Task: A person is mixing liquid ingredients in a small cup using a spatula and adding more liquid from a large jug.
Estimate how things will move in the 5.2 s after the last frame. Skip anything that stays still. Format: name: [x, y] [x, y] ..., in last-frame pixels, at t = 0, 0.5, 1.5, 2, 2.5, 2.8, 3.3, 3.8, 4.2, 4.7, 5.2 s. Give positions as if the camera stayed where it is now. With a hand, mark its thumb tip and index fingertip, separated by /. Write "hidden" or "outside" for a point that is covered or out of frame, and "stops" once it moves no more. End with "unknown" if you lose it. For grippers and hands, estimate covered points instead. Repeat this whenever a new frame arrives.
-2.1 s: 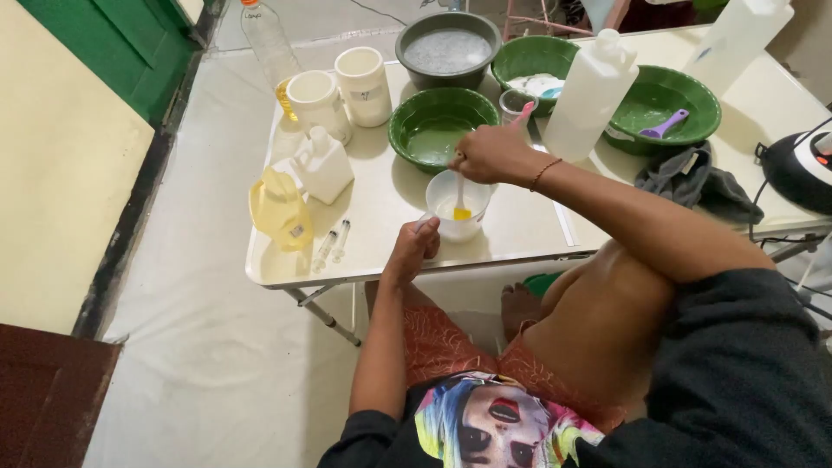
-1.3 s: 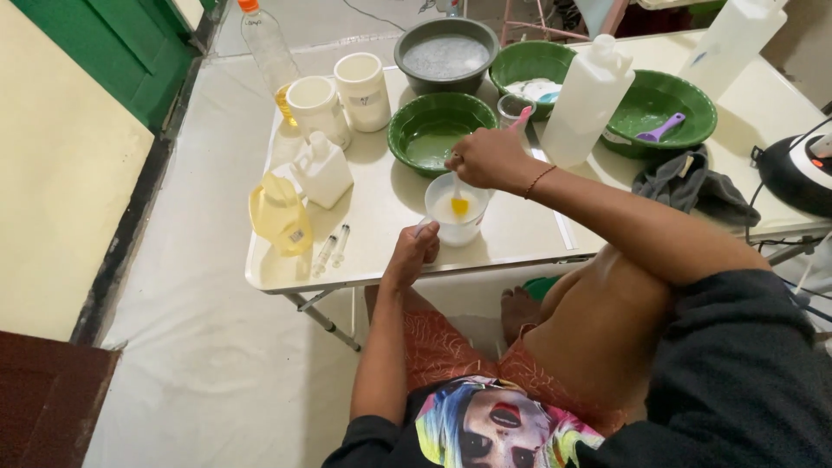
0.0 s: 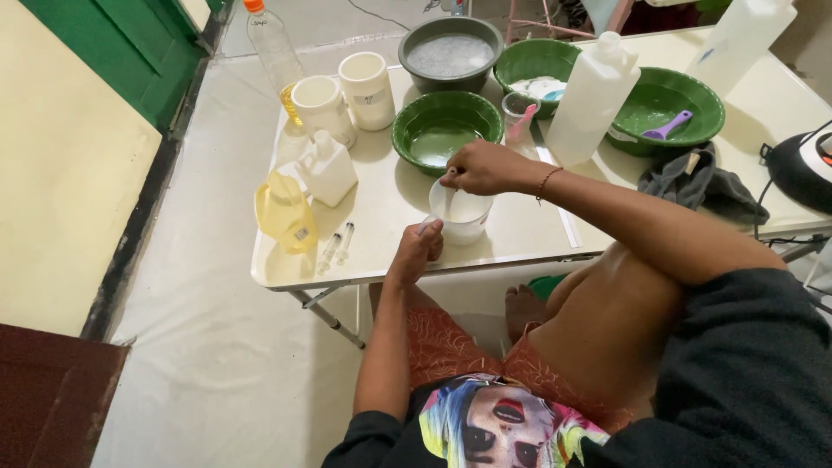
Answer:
small spatula with yellow tip: [449, 198] [462, 199] [453, 197] [460, 203] [457, 191] [455, 204] [465, 191] [449, 196] [448, 199] [464, 198] [469, 185]
right hand: [451, 179]/[450, 186] [456, 172]/[463, 175] [448, 182]/[453, 184] [456, 178]/[458, 182] [457, 167]/[465, 173] [450, 182]/[454, 186] [464, 160]/[468, 166] [446, 180]/[451, 185] [446, 184]/[448, 188] [464, 174]/[461, 181] [469, 155]/[475, 160]

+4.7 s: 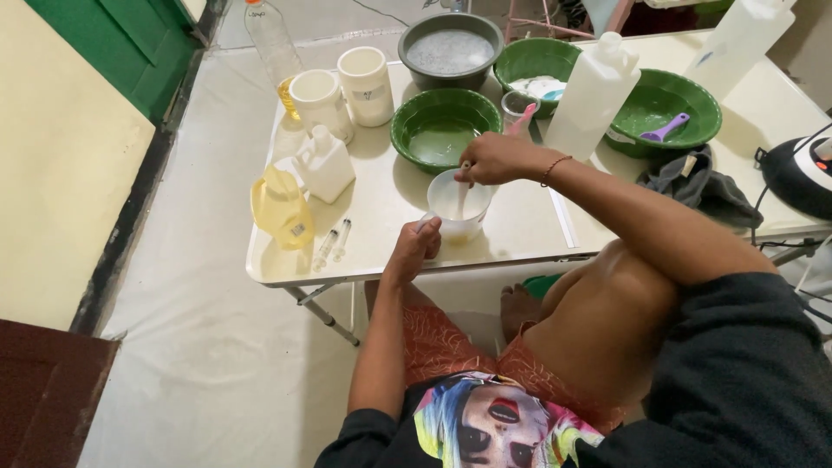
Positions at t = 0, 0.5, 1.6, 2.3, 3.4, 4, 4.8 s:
small spatula with yellow tip: [462, 198] [467, 185] [454, 200] [449, 188] [446, 188] [460, 189] [450, 185]
right hand: [462, 174]/[458, 180] [468, 155]/[473, 159] [452, 183]/[458, 190] [449, 170]/[462, 178] [448, 171]/[452, 177] [459, 161]/[464, 167] [453, 167]/[452, 166]

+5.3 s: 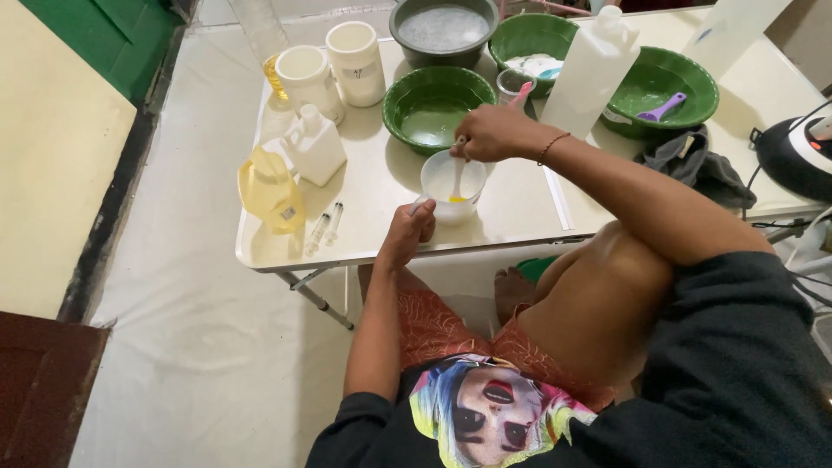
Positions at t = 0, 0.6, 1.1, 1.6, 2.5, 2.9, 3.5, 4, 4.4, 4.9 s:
right hand: [459, 150]/[457, 154] [458, 145]/[477, 155] [448, 155]/[472, 170] [451, 153]/[461, 154] [446, 142]/[461, 148] [437, 146]/[465, 159] [441, 146]/[461, 157] [460, 139]/[458, 147] [439, 157]/[466, 166] [442, 146]/[467, 156]

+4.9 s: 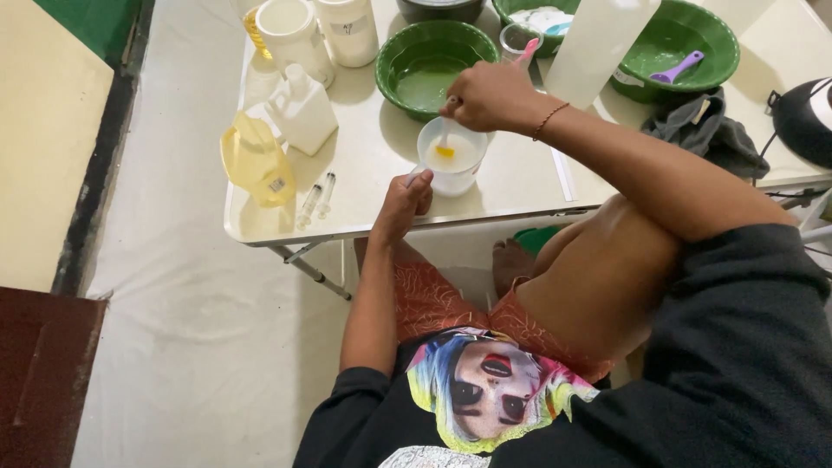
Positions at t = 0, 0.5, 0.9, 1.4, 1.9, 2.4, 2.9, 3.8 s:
small spatula with yellow tip: [445, 137] [462, 142] [448, 137] [464, 145] [453, 148] [447, 135] [468, 142] [465, 130]
right hand: [441, 110]/[468, 121] [455, 107]/[480, 113] [441, 109]/[463, 127] [459, 108]/[485, 121] [444, 127]/[464, 142] [441, 108]/[461, 121] [464, 108]/[484, 113] [474, 108]/[486, 117]

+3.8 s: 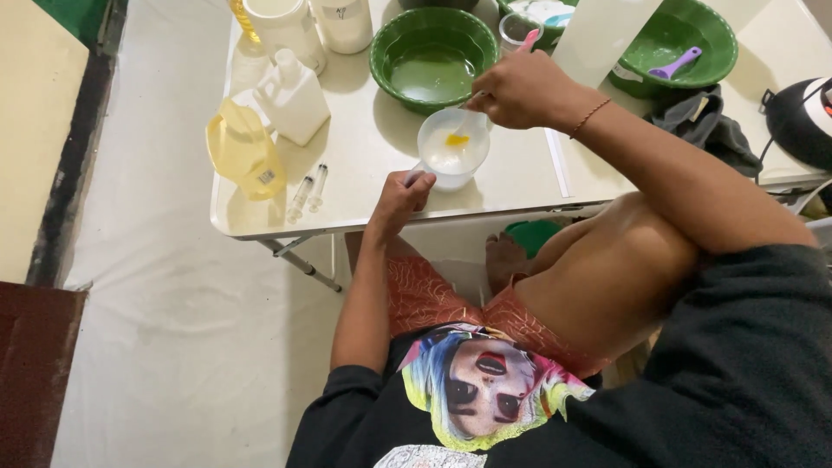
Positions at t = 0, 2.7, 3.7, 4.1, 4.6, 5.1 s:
large translucent white jug: [603, 36] [570, 57] [543, 136] stops
right hand: [471, 101]/[484, 111] [546, 90]/[574, 22] [537, 172]/[528, 110] [538, 174]/[523, 114] stops

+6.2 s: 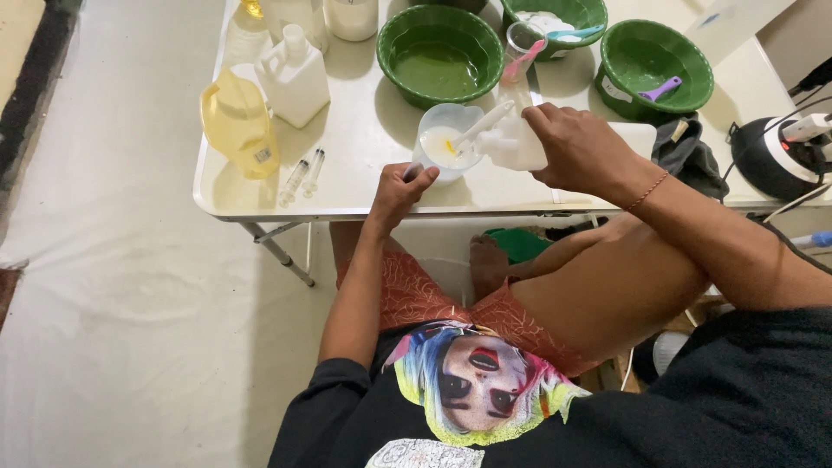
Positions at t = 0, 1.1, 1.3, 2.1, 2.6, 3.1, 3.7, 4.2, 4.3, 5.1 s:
small spatula with yellow tip: [480, 126] [480, 126] [480, 126] [480, 126] [480, 126] [480, 126] [461, 142] [436, 134] [442, 131] [457, 135]
large translucent white jug: [542, 143] [590, 106] [629, 73] [608, 57] [617, 58] [634, 59] stops
left hand: [439, 168]/[419, 195] [424, 162]/[407, 190] [420, 159]/[404, 194] [424, 171]/[406, 194] [427, 172]/[408, 194] [420, 162]/[405, 196] [417, 159]/[402, 193] [419, 165]/[401, 191] stops
right hand: [541, 174]/[525, 120] [568, 113]/[608, 64] [609, 55]/[667, 11] [588, 35]/[641, 25] unknown

